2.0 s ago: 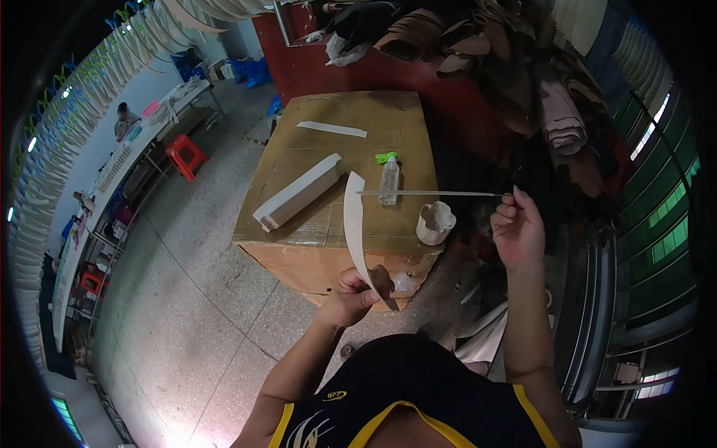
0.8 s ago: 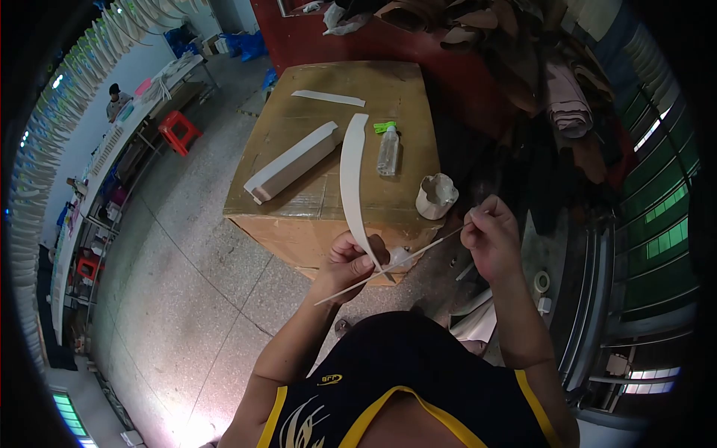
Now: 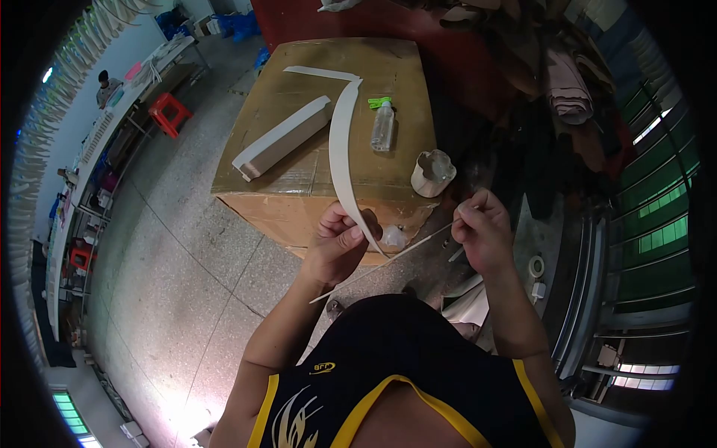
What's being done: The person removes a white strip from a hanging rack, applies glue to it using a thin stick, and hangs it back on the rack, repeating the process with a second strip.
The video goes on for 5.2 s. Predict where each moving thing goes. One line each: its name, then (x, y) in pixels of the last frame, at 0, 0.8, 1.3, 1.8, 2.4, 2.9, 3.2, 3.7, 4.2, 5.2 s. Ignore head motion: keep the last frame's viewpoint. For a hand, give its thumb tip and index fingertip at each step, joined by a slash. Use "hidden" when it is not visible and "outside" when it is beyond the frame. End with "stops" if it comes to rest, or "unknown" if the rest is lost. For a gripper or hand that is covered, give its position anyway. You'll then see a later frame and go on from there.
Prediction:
white curved strip: (339, 168) (241, 217) (245, 224) (238, 224) (231, 213) (239, 211) (239, 211) (274, 179) (309, 134) (266, 154)
thin glue stick: (387, 262) (368, 197) (294, 253) (318, 252) (361, 220) (374, 216) (382, 216) (487, 149) (484, 145) (518, 118)
left hand: (361, 231)/(359, 219) (304, 206)/(252, 199) (301, 208)/(273, 207) (303, 211)/(272, 208) (292, 211)/(238, 193) (292, 214)/(238, 193) (292, 216)/(241, 194) (296, 203)/(272, 176) (271, 179)/(273, 118) (240, 133)/(228, 73)
right hand: (466, 207)/(469, 210) (529, 251)/(539, 247) (449, 303)/(477, 288) (453, 292)/(479, 282) (471, 271)/(491, 267) (478, 265)/(498, 264) (486, 256)/(504, 254) (594, 185)/(597, 192) (509, 114)/(522, 123) (594, 80)/(592, 87)

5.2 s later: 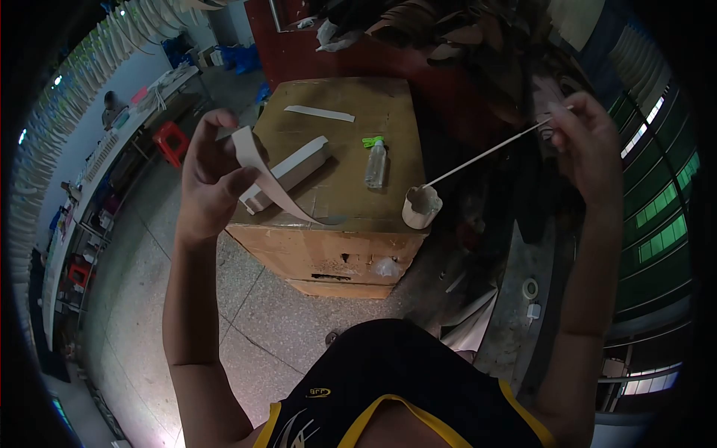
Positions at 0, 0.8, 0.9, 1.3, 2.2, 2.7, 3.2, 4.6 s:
white curved strip: (274, 190) (323, 210) (323, 212) (326, 214) (331, 209) (321, 208) (297, 179) (367, 62)
thin glue stick: (491, 150) (418, 141) (417, 142) (415, 143) (408, 217) (415, 224) (475, 172) hidden
left hand: (254, 172)/(243, 119) (306, 199)/(298, 147) (305, 201)/(299, 147) (310, 204)/(304, 152) (310, 190)/(302, 137) (281, 178)/(276, 110) (281, 148)/(280, 99) (355, 18)/outside
right hand: (558, 104)/(557, 111) (529, 124)/(530, 130) (526, 124)/(528, 130) (525, 125)/(525, 131) (451, 170)/(462, 173) (425, 188)/(438, 189) (499, 107)/(513, 118) (586, 148)/(590, 146)

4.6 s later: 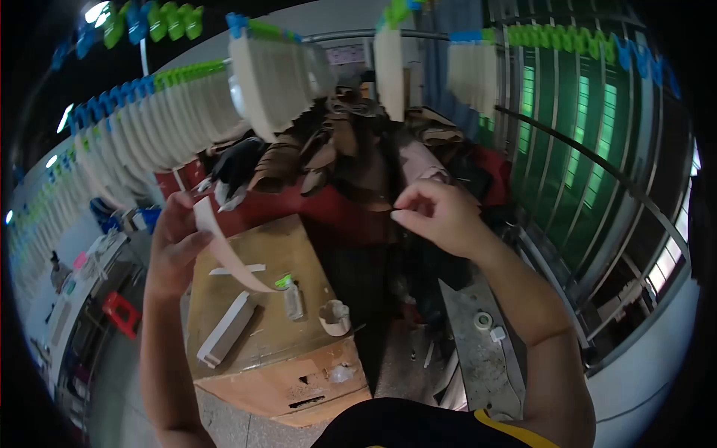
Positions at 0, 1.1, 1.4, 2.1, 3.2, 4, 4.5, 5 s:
white curved strip: (227, 256) (60, 251) (55, 241) (67, 210) (76, 203) hidden hidden hidden
white curved strip: hidden hidden hidden hidden hidden hidden (216, 311) (194, 362)
left hand: (212, 235)/(195, 203) (36, 228)/(33, 201) (31, 219)/(31, 189) (30, 204)/(37, 173) (28, 290)/(26, 259) (220, 341)/(213, 345) (211, 342)/(204, 335) (236, 373)/(231, 368)
right hand: (399, 218)/(405, 212) (26, 183)/(32, 166) (32, 169)/(37, 152) (45, 150)/(50, 131) (58, 159)/(57, 138) (335, 264)/(334, 252) (324, 292)/(328, 288) (326, 302)/(334, 299)

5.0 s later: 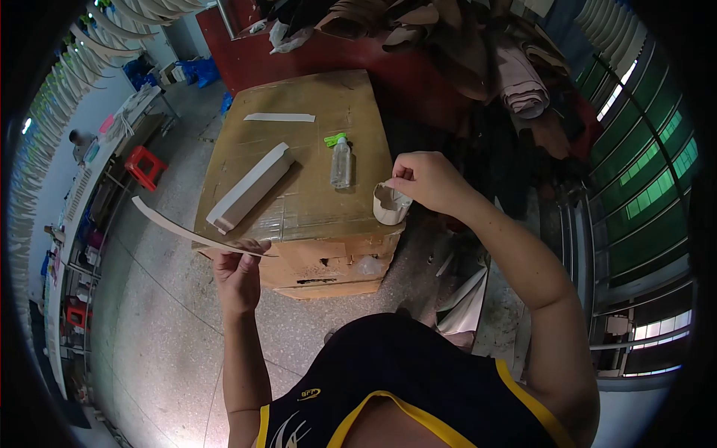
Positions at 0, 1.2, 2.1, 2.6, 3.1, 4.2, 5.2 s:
white curved strip: (196, 237) (288, 219) (299, 227) (300, 227) (299, 228) (282, 214) (273, 204)
thin glue stick: (392, 193) (381, 150) (380, 156) (377, 165) (372, 178) (352, 261) (366, 288)
left hand: (249, 255)/(243, 248) (328, 273)/(329, 267) (333, 282)/(334, 277) (334, 283)/(336, 275) (334, 285)/(337, 275) (326, 275)/(325, 265) (310, 259)/(308, 245)
right hand: (392, 183)/(402, 181) (490, 121)/(489, 126) (482, 130)/(479, 134) (477, 135)/(474, 137) (470, 139)/(472, 145) (432, 190)/(437, 195) (435, 219)/(440, 222)

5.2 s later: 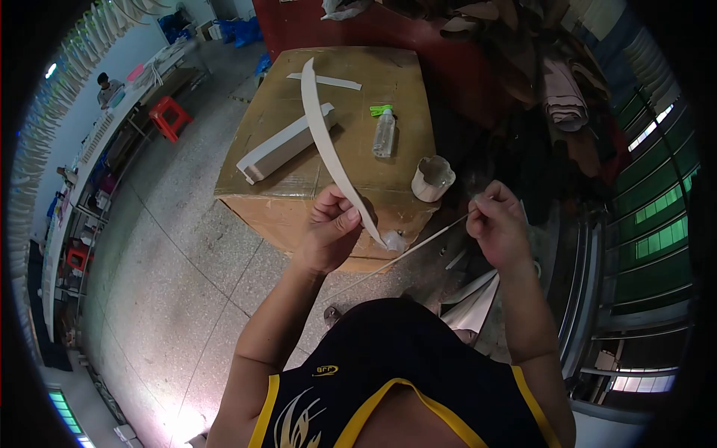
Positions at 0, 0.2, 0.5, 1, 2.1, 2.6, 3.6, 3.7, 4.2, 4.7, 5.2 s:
white curved strip: (326, 151) (360, 140) (330, 149) (320, 193) (340, 196) (312, 161) (319, 61) (334, 45) outside hidden hidden
thin glue stick: (401, 256) (442, 231) (480, 171) (435, 114) (399, 188) (398, 195) (448, 158) stops
left hand: (354, 214)/(356, 200) (355, 208)/(354, 182) (289, 152)/(289, 108) (304, 178)/(289, 124) (316, 182)/(302, 130) (271, 136)/(261, 70) (298, 32)/outside (310, 12)/outside outside unknown
right hand: (480, 199)/(484, 203) (539, 181)/(540, 184) (595, 151)/(596, 155) (549, 90)/(557, 103) (488, 118)/(498, 132) (429, 156)/(443, 163) (503, 85)/(512, 83) (537, 55)/(542, 57) unknown

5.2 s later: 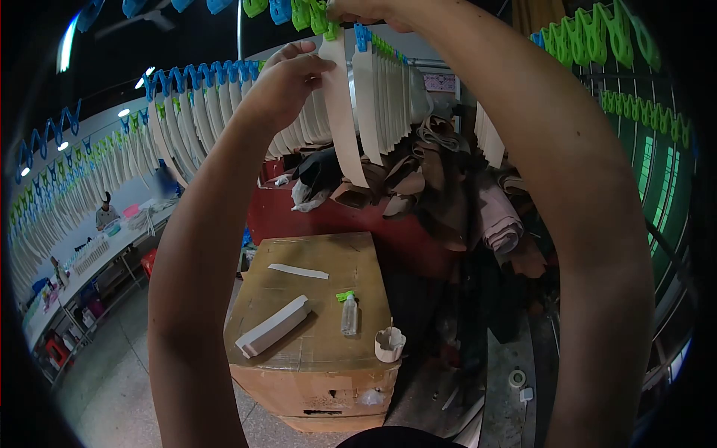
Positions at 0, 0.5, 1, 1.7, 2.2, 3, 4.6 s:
white curved strip: (341, 114) (348, 106) (357, 106) hidden hidden hidden hidden
white curved strip: hidden hidden hidden hidden (279, 303) (255, 345) (328, 358)
thin glue stick: (391, 328) (391, 328) (391, 328) (391, 328) (391, 326) (394, 329) (384, 305)
green clothes peg: (332, 25) (343, 29) (352, 37) hidden hidden hidden hidden
left hand: (326, 65)/(322, 48) (317, 66)/(308, 52) (282, 124)/(282, 91) (273, 328)/(262, 324) (267, 323)/(259, 312) (286, 376)/(275, 356) (347, 395)/(350, 383)
right hand: outside (347, 5)/(356, 3) (351, 19)/(359, 15) (437, 209)/(440, 194) (395, 319)/(399, 313) (395, 324)/(401, 321) (455, 280)/(455, 285)

